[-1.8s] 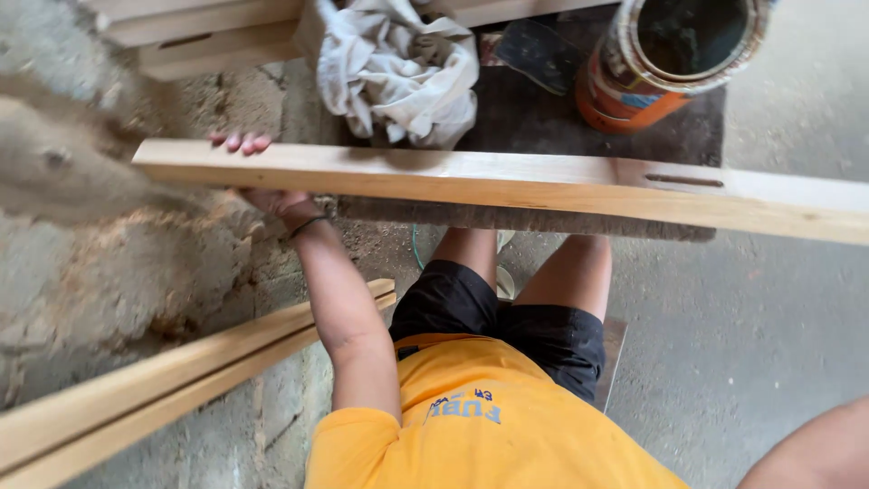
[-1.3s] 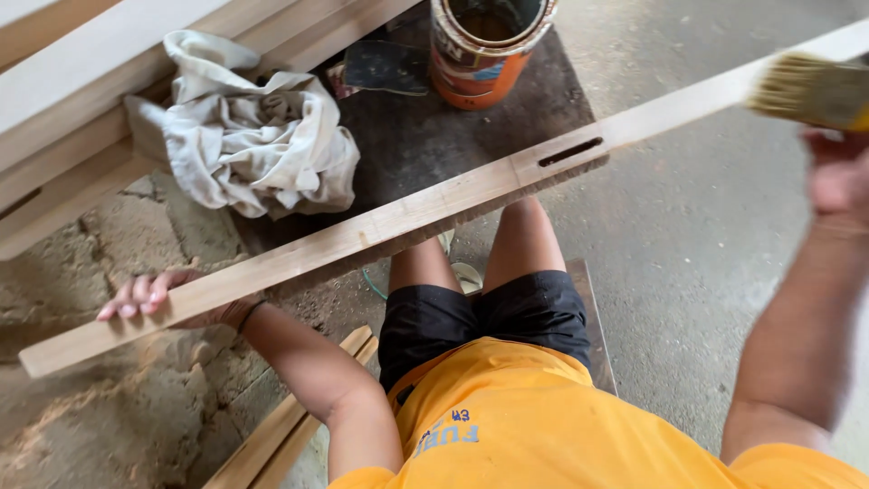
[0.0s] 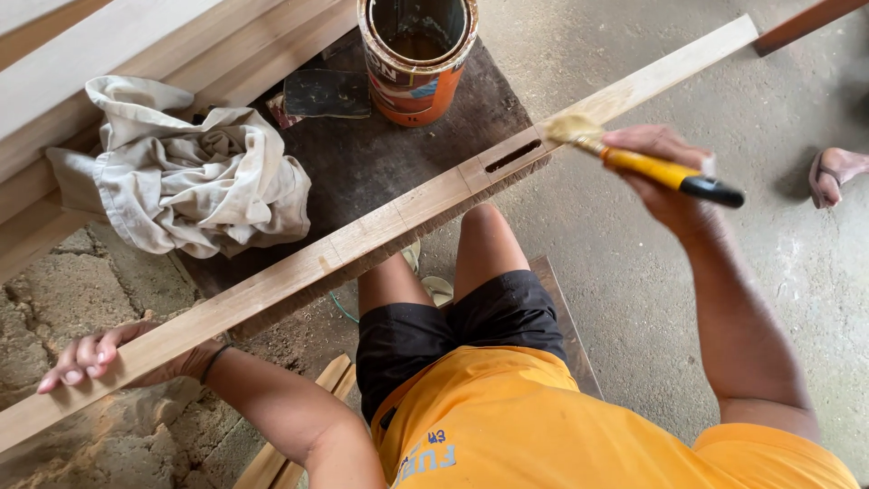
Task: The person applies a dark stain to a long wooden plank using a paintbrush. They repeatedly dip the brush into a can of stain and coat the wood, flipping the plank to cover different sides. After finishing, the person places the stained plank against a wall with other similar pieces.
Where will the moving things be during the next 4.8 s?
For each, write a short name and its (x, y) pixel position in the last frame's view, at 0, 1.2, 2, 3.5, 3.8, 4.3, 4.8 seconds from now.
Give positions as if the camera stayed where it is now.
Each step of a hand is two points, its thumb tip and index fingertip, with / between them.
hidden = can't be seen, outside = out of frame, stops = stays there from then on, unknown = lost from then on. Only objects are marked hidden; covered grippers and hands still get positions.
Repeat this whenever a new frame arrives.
yellow-handled paintbrush: (641, 163) outside outside outside (689, 106) (765, 64) (683, 123)
left hand: (74, 383)/(42, 396) (208, 365)/(212, 380) (465, 80)/outside (465, 94)/outside (377, 187)/(363, 156) (449, 212)/(450, 212) (453, 218)/(454, 210)
right hand: (604, 164)/(609, 147) (418, 5)/outside (476, 17)/(447, 14) outside (658, 103)/(669, 93) (730, 61)/(744, 54) (635, 119)/(650, 104)

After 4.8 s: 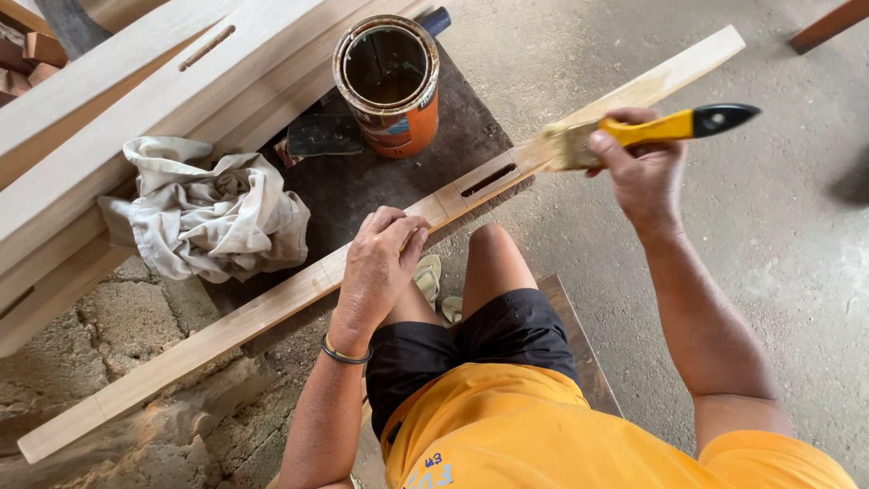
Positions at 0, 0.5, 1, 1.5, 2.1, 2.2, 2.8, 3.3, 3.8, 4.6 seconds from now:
yellow-handled paintbrush: (645, 133) (619, 137) (613, 154) (715, 87) (653, 165) (683, 144) (731, 86) (776, 47) (813, 43) (827, 34)
right hand: (598, 133)/(611, 117) (569, 133)/(585, 107) (573, 156)/(589, 130) (678, 85)/(694, 70) (625, 160)/(625, 142) (648, 143)/(654, 125) (704, 83)/(712, 63) (746, 51)/(763, 31) (766, 42)/(781, 29) (784, 33)/(800, 22)

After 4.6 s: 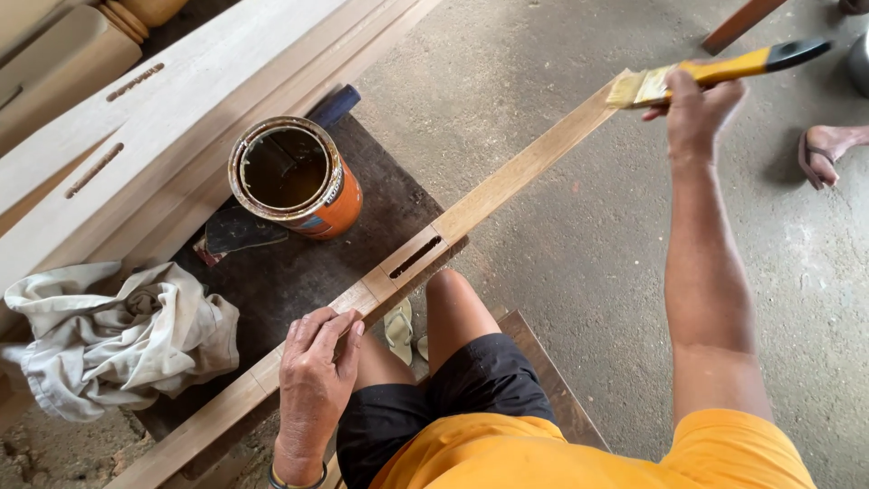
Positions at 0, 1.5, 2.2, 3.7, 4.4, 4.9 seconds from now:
yellow-handled paintbrush: (713, 72) (718, 56) (526, 208) (650, 31) (268, 149) (324, 151)
orange can of stain: (296, 179) (296, 179) (296, 179) (296, 179) (308, 178) (346, 176)
left hand: (358, 325)/(354, 313) (359, 319)/(353, 307) (356, 320)/(347, 313) (351, 321)/(301, 291) (342, 205)/(191, 139) (375, 217)/(272, 148)
right hand: (675, 73)/(687, 63) (700, 60)/(710, 53) (485, 216)/(495, 202) (648, 18)/(667, 10) (273, 183)/(270, 164) (329, 185)/(324, 175)

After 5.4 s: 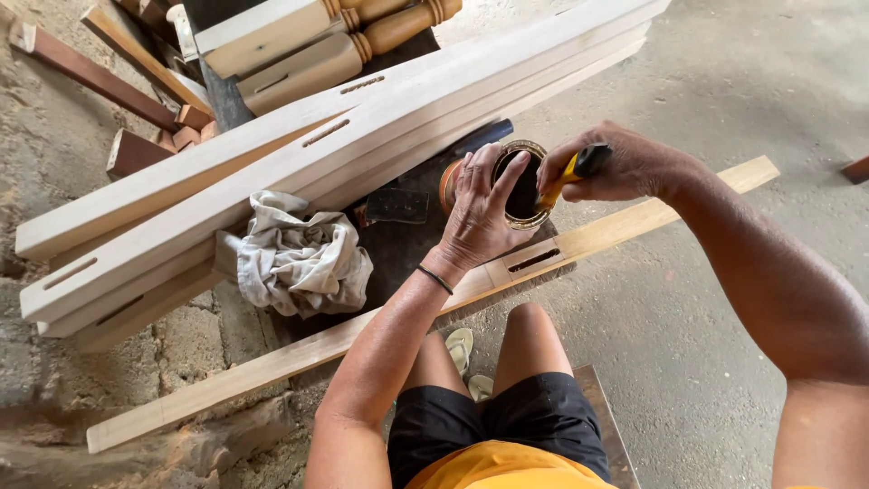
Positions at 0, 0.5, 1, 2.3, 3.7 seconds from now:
yellow-handled paintbrush: (562, 179) (528, 175) (555, 163) (559, 118) (845, 320)
orange can of stain: (500, 187) (501, 189) (501, 186) (502, 181) (468, 188)
left hand: (531, 231)/(526, 156) (533, 232)/(522, 156) (528, 233)/(510, 150) (534, 210)/(500, 134) (277, 403)/(290, 369)
right hand: (566, 200)/(544, 191) (523, 198)/(515, 187) (537, 193)/(526, 183) (539, 125)/(542, 124) (853, 316)/(848, 311)

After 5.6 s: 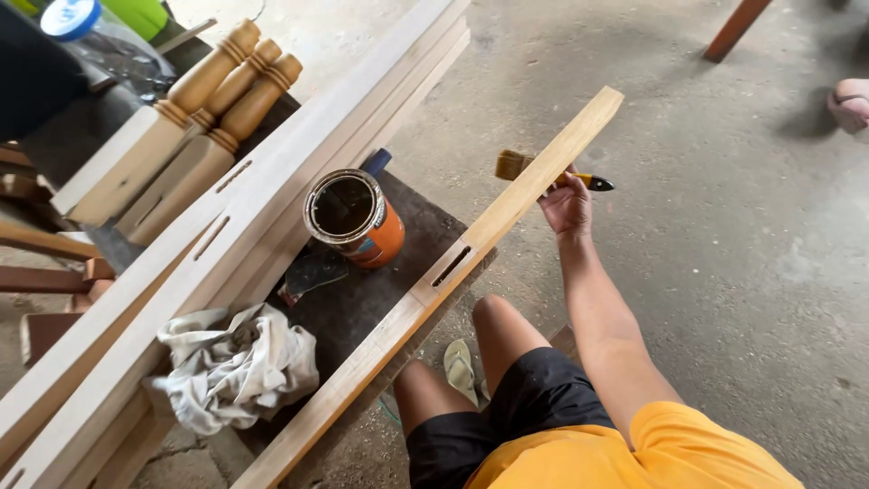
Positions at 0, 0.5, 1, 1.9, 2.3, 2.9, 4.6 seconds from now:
long wooden plank with a slot: (387, 336) (384, 338) (399, 328) (413, 335) (394, 319) (386, 309) (385, 359)
yellow-handled paintbrush: (554, 174) (544, 174) (575, 174) (618, 183) (593, 166) (694, 177) (517, 198)
right hand: (564, 172)/(567, 152) (559, 176)/(551, 165) (579, 178)/(581, 165) (604, 183)/(600, 160) (585, 165)/(580, 148) (699, 173)/(698, 162) (533, 193)/(522, 184)

